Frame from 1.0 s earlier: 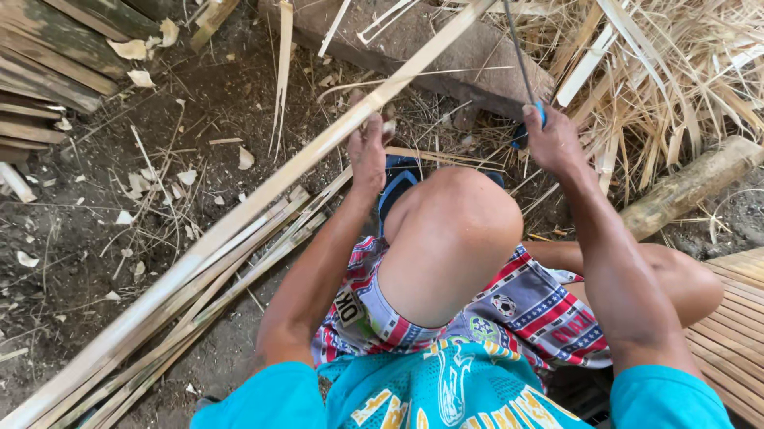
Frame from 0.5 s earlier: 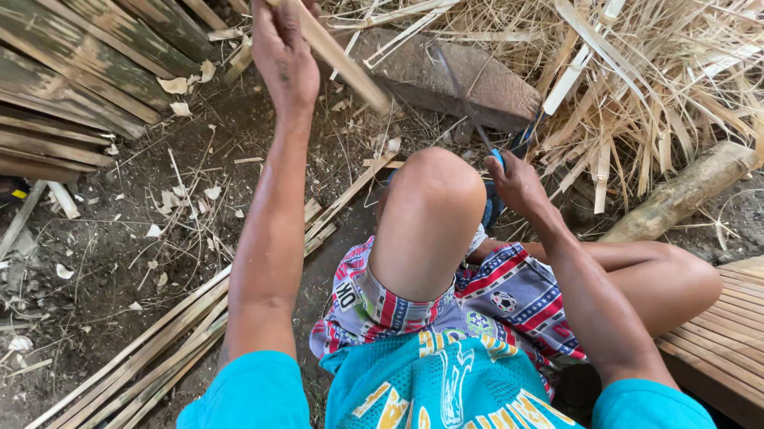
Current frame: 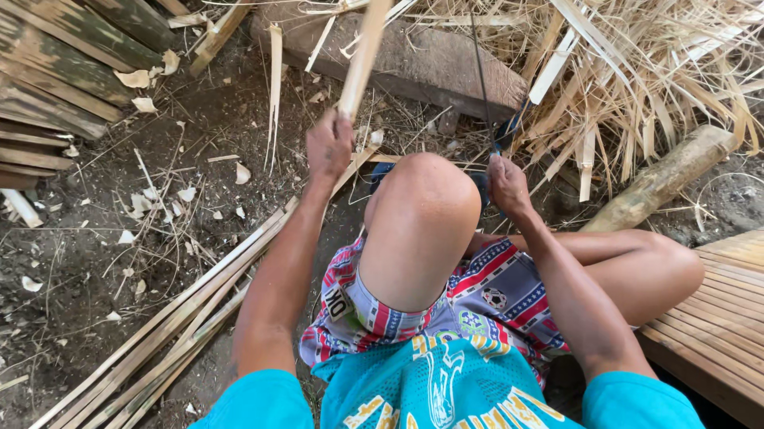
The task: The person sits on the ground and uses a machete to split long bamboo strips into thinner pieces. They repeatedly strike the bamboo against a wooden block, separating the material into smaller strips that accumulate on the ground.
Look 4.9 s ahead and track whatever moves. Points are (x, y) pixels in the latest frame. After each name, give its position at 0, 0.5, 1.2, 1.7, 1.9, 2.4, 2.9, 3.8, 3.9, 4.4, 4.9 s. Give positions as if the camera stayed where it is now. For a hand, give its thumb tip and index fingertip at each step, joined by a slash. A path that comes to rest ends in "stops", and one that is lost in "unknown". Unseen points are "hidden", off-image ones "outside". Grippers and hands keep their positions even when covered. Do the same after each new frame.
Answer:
blue-handled machete: (485, 93) (476, 91) (388, 149) (377, 151) (395, 124) (392, 152) (404, 128) (403, 143) (438, 97) (517, 74) (499, 78)
long pale bamboo strip: (362, 60) (412, 108) (388, 136) (379, 136) (373, 135) (371, 152) (372, 159) (390, 137) (387, 143) (397, 125) (379, 143)
left hand: (343, 116)/(350, 126) (396, 129)/(395, 121) (368, 170)/(363, 181) (356, 167)/(349, 165) (355, 172)/(349, 165) (344, 187)/(339, 191) (364, 175)/(352, 172) (371, 164)/(365, 171) (366, 170)/(362, 174) (380, 153)/(370, 144) (354, 176)/(352, 166)
right hand: (495, 156)/(491, 179) (497, 153)/(509, 148) (461, 152)/(475, 164) (449, 171)/(463, 168) (458, 161)/(476, 160) (467, 170)/(487, 154) (462, 170)/(479, 168) (463, 170)/(481, 171) (470, 157)/(490, 159) (525, 113)/(540, 129) (518, 122)/(536, 129)

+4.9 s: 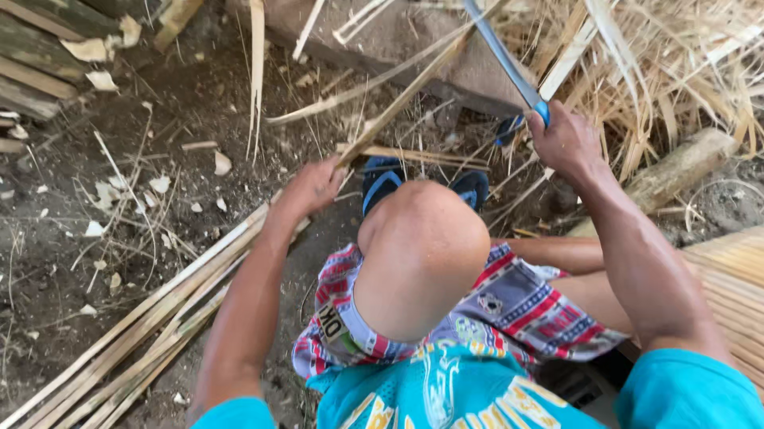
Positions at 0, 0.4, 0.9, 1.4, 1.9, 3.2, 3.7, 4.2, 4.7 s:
blue-handled machete: (507, 62) (489, 61) (527, 52) (435, 104) (390, 131) (478, 76) (452, 72) (472, 62) (426, 94)
long pale bamboo strip: (372, 131) (397, 102) (354, 150) (351, 147) (365, 142) (364, 141) (364, 153) (368, 138) (359, 137)
left hand: (346, 167)/(343, 155) (394, 125)/(398, 103) (343, 165)/(330, 160) (339, 169)/(327, 171) (358, 164)/(354, 161) (343, 177)/(340, 171) (346, 178)/(342, 178) (355, 165)/(344, 154) (343, 163)/(340, 153)
right hand: (525, 113)/(544, 120) (500, 121)/(517, 132) (535, 97)/(552, 103) (495, 152)/(515, 147) (464, 170)/(476, 167) (489, 138)/(508, 141) (486, 134)/(507, 135) (504, 118)/(523, 113) (486, 138)/(509, 134)

